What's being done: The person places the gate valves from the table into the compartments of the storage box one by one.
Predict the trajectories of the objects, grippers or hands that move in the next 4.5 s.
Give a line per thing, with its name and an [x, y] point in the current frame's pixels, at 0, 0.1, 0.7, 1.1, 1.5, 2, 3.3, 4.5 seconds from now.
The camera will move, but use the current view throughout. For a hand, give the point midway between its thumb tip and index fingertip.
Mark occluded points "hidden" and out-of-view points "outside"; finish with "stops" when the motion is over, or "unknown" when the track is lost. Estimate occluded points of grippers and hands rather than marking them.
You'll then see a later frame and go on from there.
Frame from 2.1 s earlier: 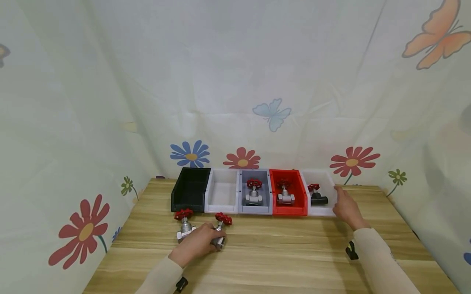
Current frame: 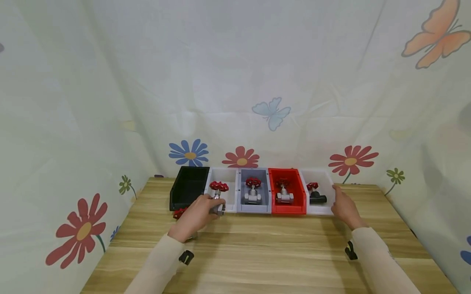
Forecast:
silver gate valve with red handwheel: [217, 199] [217, 198] [218, 190] [221, 186] [221, 185] [223, 184] [226, 188] [226, 190]
left hand: [218, 210] [218, 208] [221, 200] [222, 195] [222, 194] stops

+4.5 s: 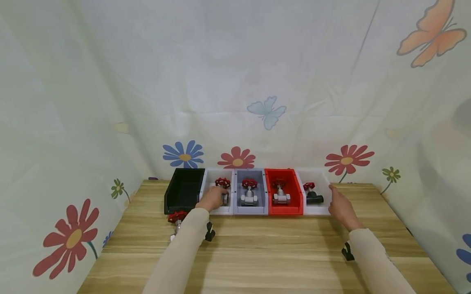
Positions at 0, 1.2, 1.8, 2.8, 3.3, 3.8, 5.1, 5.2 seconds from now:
left hand: [221, 195] [224, 192] [223, 191] [221, 190] [217, 192] [212, 197] [193, 218] [192, 219]

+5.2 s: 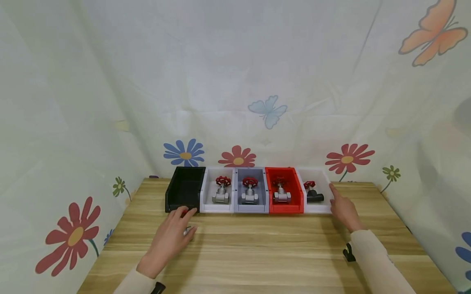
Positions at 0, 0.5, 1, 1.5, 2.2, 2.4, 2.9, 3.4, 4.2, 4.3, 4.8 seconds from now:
left hand: [193, 217] [189, 222] [187, 225] [186, 227] stops

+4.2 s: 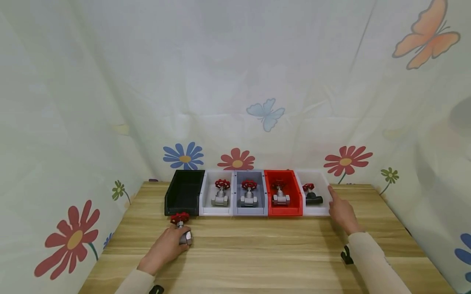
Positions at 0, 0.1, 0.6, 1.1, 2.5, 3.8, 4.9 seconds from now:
silver gate valve with red handwheel: [181, 229] [181, 230] [181, 226] [180, 221] [178, 202] [181, 188] [186, 185]
left hand: [186, 236] [186, 236] [185, 233] [183, 229] [180, 211] [183, 196] [187, 192]

